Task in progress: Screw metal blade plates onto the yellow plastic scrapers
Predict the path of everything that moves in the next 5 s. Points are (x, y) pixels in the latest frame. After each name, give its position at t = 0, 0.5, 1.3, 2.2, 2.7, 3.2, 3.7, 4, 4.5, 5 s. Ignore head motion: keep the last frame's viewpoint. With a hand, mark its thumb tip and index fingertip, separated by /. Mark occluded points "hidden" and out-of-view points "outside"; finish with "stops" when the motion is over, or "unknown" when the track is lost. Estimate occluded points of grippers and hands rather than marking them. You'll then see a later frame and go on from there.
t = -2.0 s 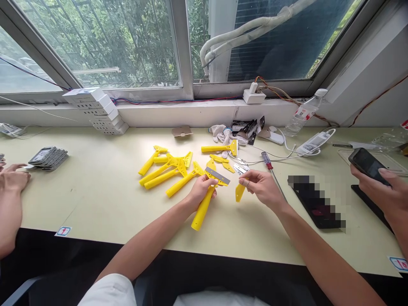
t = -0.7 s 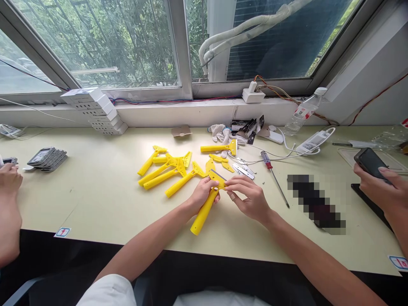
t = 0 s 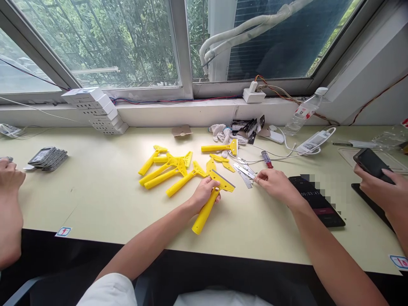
yellow plastic scraper: (209, 202) (210, 204) (212, 211) (213, 214) (213, 212) (212, 201) (213, 194) (212, 192) (211, 196) (210, 196)
yellow plastic clamp plate: (222, 182) (223, 183) (232, 194) (234, 199) (232, 195) (229, 187) (229, 187) (229, 181) (223, 174) (220, 172)
metal blade plate: (224, 178) (225, 180) (230, 185) (233, 190) (235, 192) (231, 183) (231, 183) (229, 178) (224, 170) (220, 167)
small metal screw: hidden (251, 179) (232, 188) (230, 188) (228, 189) hidden hidden hidden hidden hidden
left hand: (221, 183)/(221, 183) (223, 186)/(225, 185) (235, 196)/(231, 200) (233, 202)/(230, 204) (234, 197)/(233, 196) (227, 192)/(220, 177) (220, 196)/(227, 181) (218, 192)/(224, 173) (223, 192)/(226, 188) (219, 188)/(216, 184)
right hand: (257, 179)/(258, 182) (254, 183)/(254, 186) (232, 187)/(233, 191) (230, 190)/(234, 188) (233, 184)/(235, 182) (228, 188)/(236, 191) (226, 187)/(235, 191) (244, 173)/(242, 180) (263, 181)/(266, 183) (266, 184)/(267, 186)

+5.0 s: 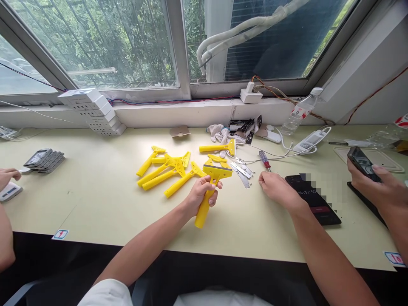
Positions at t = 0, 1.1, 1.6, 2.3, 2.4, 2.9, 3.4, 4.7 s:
yellow plastic scraper: (208, 196) (213, 203) (212, 203) (212, 204) (212, 204) (212, 204) (211, 203) (209, 197)
yellow plastic clamp plate: (217, 173) (224, 182) (224, 182) (224, 183) (224, 182) (224, 183) (223, 180) (216, 174)
metal blade plate: (218, 167) (225, 177) (225, 177) (225, 177) (225, 177) (225, 177) (224, 176) (216, 171)
small metal screw: (260, 182) (231, 188) (231, 187) (231, 188) (231, 188) (231, 188) hidden (226, 177)
left hand: (216, 188)/(214, 184) (225, 198)/(229, 191) (225, 198)/(229, 191) (226, 198)/(228, 193) (226, 198)/(228, 193) (226, 198)/(228, 193) (223, 196)/(226, 191) (217, 189)/(215, 183)
right hand: (264, 183)/(264, 186) (234, 189)/(234, 189) (235, 187)/(232, 188) (236, 188)/(234, 189) (235, 188)/(234, 189) (234, 188)/(234, 188) (237, 180)/(238, 181) (303, 161)/(292, 168)

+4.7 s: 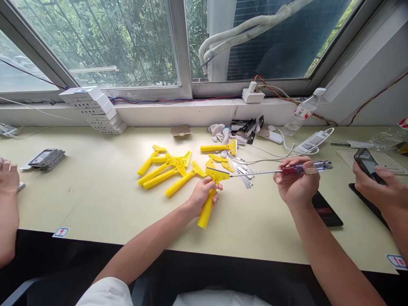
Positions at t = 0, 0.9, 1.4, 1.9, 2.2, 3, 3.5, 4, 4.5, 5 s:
metal blade plate: (218, 171) (219, 172) (220, 173) (217, 172) (218, 172) (216, 171) (217, 172) (221, 175) (226, 176) (229, 174)
screwdriver with red and purple handle: (280, 171) (277, 171) (278, 171) (277, 172) (277, 173) (270, 176) (269, 174) (266, 170) (270, 169) (264, 193)
right hand: (306, 162)/(294, 168) (294, 162)/(287, 169) (296, 162)/(289, 168) (296, 163)/(290, 169) (296, 163)/(289, 169) (283, 174)/(283, 166) (282, 173)/(296, 160) (286, 172)/(297, 159) (291, 166)/(303, 157) (267, 168)/(265, 166)

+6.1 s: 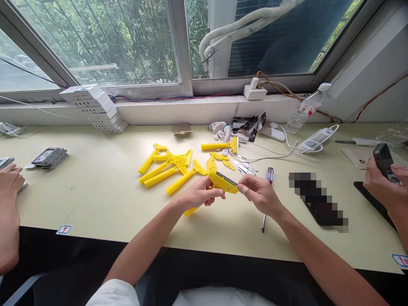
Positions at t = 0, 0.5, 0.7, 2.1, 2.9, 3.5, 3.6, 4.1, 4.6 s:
yellow plastic scraper: (206, 195) (206, 194) (206, 197) (210, 201) (212, 200) (216, 201) (216, 201) (215, 198) (209, 195)
yellow plastic clamp plate: (223, 184) (222, 183) (223, 186) (226, 192) (228, 193) (229, 198) (229, 198) (229, 194) (217, 174)
metal blade plate: (228, 179) (225, 178) (225, 181) (227, 186) (229, 187) (230, 188) (230, 189) (231, 189) (218, 169)
left hand: (225, 193)/(226, 194) (225, 193)/(226, 195) (226, 196)/(225, 197) (228, 202)/(227, 203) (227, 204)/(227, 206) (224, 207)/(223, 209) (224, 206)/(223, 208) (226, 203)/(225, 206) (223, 182)/(221, 186)
right hand: (238, 186)/(239, 191) (234, 184)/(236, 191) (232, 187)/(234, 193) (231, 189)/(232, 194) (232, 190)/(233, 193) (228, 192)/(227, 195) (228, 191)/(227, 194) (232, 186)/(229, 182) (265, 176)/(274, 175)

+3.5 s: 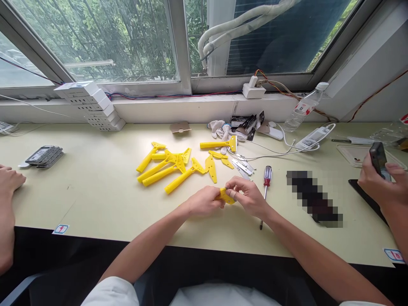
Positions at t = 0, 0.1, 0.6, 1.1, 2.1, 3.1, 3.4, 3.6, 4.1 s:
yellow plastic scraper: (214, 200) (214, 200) (213, 196) (207, 193) (205, 193) stops
yellow plastic clamp plate: (227, 196) (227, 196) (227, 192) (216, 172) (213, 172) stops
metal blade plate: (229, 187) (229, 187) (230, 188) (216, 167) (213, 168) (213, 171) stops
screwdriver with red and purple handle: (265, 191) (265, 191) (265, 191) (271, 195) (274, 168) (248, 168) (239, 161) (241, 161) (246, 162)
left hand: (222, 205)/(222, 207) (222, 204)/(221, 206) (224, 201)/(224, 204) (222, 181)/(220, 184) (221, 180)/(218, 181) (219, 184)/(218, 182) stops
right hand: (227, 190)/(226, 193) (227, 190)/(225, 193) (231, 184)/(228, 180) (263, 174)/(271, 174) (292, 164)/(296, 161) (257, 173)/(261, 156) (248, 162)/(239, 157) (254, 163)/(242, 156) (246, 159)/(253, 153)

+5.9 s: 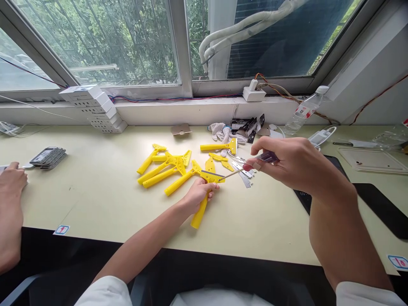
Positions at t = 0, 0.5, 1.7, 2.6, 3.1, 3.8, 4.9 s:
right hand: (249, 161)/(254, 158) (251, 163)/(251, 162) (247, 167)/(244, 165) (248, 167)/(248, 161) (239, 165)/(251, 155) (246, 170)/(247, 161) (256, 164)/(251, 162)

